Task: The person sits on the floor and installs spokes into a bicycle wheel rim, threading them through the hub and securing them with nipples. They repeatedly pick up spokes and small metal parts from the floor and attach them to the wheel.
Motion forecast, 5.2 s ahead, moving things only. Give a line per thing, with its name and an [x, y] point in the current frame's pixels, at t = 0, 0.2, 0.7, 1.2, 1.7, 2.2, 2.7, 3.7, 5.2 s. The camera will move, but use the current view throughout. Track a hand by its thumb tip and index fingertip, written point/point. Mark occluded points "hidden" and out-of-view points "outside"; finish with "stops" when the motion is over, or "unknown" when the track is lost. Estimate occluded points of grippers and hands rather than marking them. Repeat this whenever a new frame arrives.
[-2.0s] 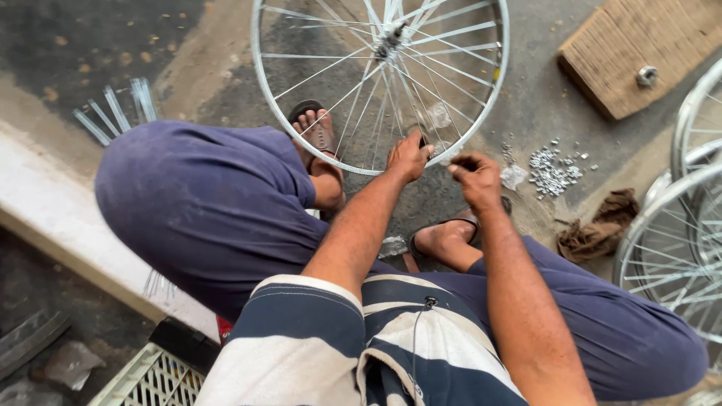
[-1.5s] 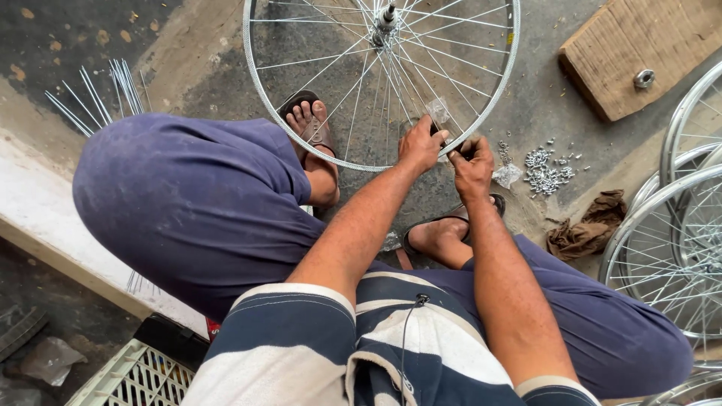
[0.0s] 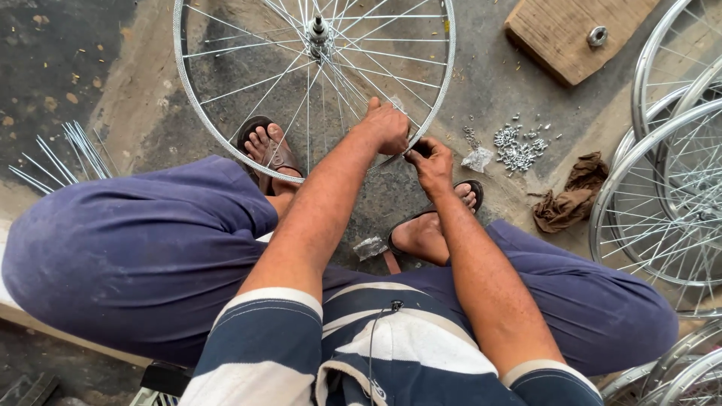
left hand: [401, 145]/[395, 140] [402, 143]/[400, 139] [401, 141]/[402, 140] [404, 144]/[402, 141] [412, 147]/[404, 140] [412, 134]/[407, 133] [419, 124]/[414, 120] [408, 140]/[376, 119] [390, 136]/[377, 130]
right hand: [407, 152]/[409, 144] [406, 153]/[409, 145] [406, 153]/[409, 144] [405, 154]/[409, 145] [408, 152]/[411, 143] [409, 150]/[413, 140] [479, 146]/[483, 142] [485, 143]/[489, 138] [510, 90]/[510, 90]

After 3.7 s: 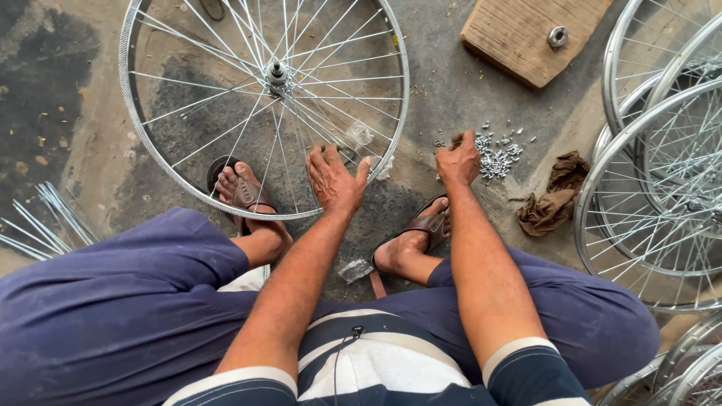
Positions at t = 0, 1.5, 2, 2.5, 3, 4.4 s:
silver spoked bicycle wheel: [266, 83] [265, 79] [249, 83] [246, 84] [251, 88] [252, 89]
small silver spoke nipple: hidden hidden [408, 135] [379, 174] [373, 170] hidden
left hand: [366, 161]/[332, 145] [350, 158]/[336, 153] [356, 147]/[345, 142] [356, 145]/[343, 136] [360, 149]/[349, 139] [365, 152]/[346, 139]
right hand: [450, 151]/[453, 145] [466, 97]/[467, 96] [418, 137]/[418, 124] [394, 170]/[393, 159] [372, 171]/[383, 165] [368, 170]/[369, 159]

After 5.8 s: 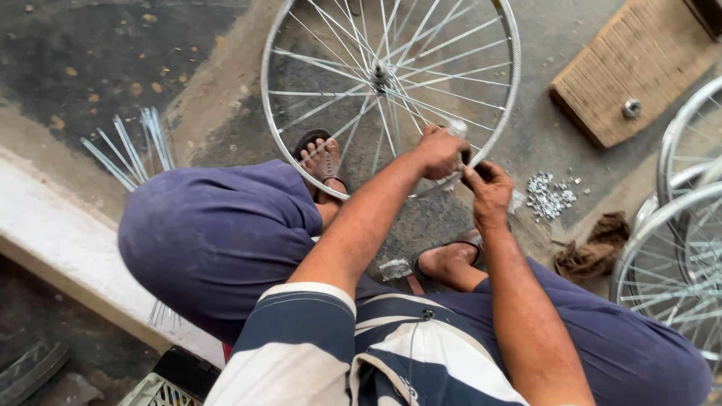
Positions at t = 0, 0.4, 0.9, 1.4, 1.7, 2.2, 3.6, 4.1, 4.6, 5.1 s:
silver spoked bicycle wheel: [389, 79] [391, 84] [390, 85] [389, 83] [390, 81] [390, 78] [389, 87] [396, 84] [418, 92] [422, 93]
left hand: [463, 172]/[465, 165] [465, 173]/[469, 165] [470, 163]/[468, 159] [472, 158]/[468, 155] [475, 156]/[470, 154] [474, 154]/[469, 154] [411, 101]/[407, 96] [392, 156]/[381, 143] [423, 155]/[417, 152] [429, 155]/[424, 154]
right hand: [469, 172]/[472, 163] [480, 171]/[478, 166] [478, 169]/[479, 164] [477, 168]/[478, 162] [478, 166]/[480, 160] [477, 165]/[480, 158] [464, 168]/[478, 150] [469, 165]/[488, 151] [426, 173]/[424, 167] [427, 181]/[429, 174]

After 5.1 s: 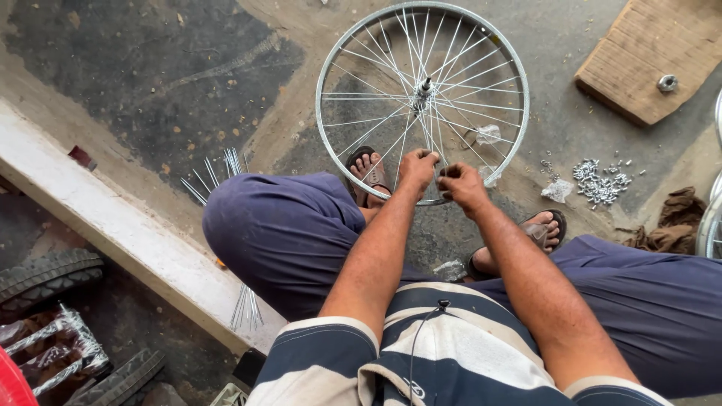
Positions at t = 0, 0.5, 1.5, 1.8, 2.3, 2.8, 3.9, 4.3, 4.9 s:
silver spoked bicycle wheel: [422, 101] [424, 105] [417, 113] [418, 114] [407, 108] stops
left hand: [436, 153]/[433, 154] [429, 157]/[423, 154] [425, 168]/[416, 160] [413, 157]/[403, 143] [446, 167]/[437, 167] [460, 180]/[449, 179] [466, 173]/[460, 172] stops
right hand: [441, 179]/[442, 173] [439, 182]/[444, 172] [439, 191]/[444, 180] [447, 191]/[448, 182] [440, 224]/[440, 221] [541, 191]/[548, 186] [530, 187]/[531, 184] [531, 190]/[535, 186] [538, 194]/[537, 190]

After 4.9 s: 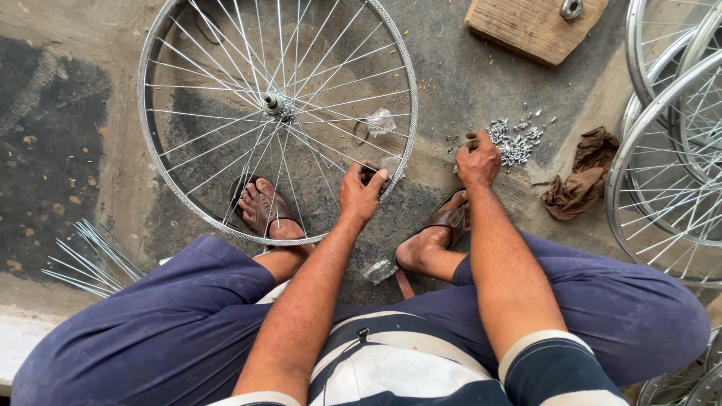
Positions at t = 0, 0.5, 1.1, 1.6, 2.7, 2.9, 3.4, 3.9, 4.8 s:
silver spoked bicycle wheel: [278, 112] [279, 112] [279, 109] [276, 106] [272, 114] [271, 112] [263, 118] [266, 114] [280, 104]
small silver spoke nipple: hidden hidden hidden hidden [426, 151] [410, 184] [399, 180] hidden hidden
left hand: [385, 172]/[376, 168] [385, 174]/[377, 169] [385, 172]/[377, 169] [385, 174]/[377, 170] [385, 157]/[380, 156] [386, 157]/[380, 156] [384, 158]/[378, 157] [382, 158]/[378, 158] [397, 166]/[394, 161]
right hand: [469, 148]/[467, 144] [463, 142]/[462, 141] [473, 140]/[477, 140] [538, 115]/[539, 112] [431, 156]/[433, 147] [412, 180]/[412, 174] [398, 178]/[409, 166] [401, 174]/[408, 164] [406, 172]/[405, 161]

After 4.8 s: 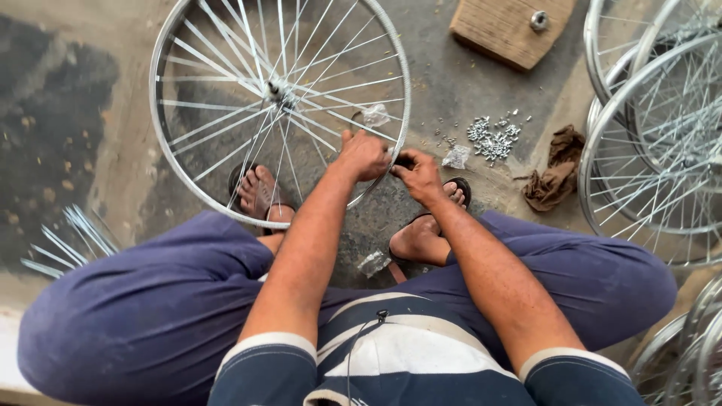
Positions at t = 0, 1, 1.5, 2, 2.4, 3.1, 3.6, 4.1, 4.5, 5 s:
left hand: [386, 161]/[382, 159] [393, 156]/[390, 156] [395, 152]/[393, 152] [396, 151]/[390, 154] [398, 146]/[397, 141] [417, 140]/[419, 123] [405, 133]/[405, 126] [399, 124]/[402, 114] [396, 114]/[396, 105] [374, 126]/[362, 124]
right hand: [393, 169]/[392, 160] [397, 170]/[397, 158] [400, 168]/[400, 154] [447, 150]/[452, 140] [456, 160]/[459, 156] [421, 131]/[429, 121] [476, 120]/[480, 114] [477, 114]/[475, 107] [411, 109]/[407, 101] [404, 125]/[404, 119]

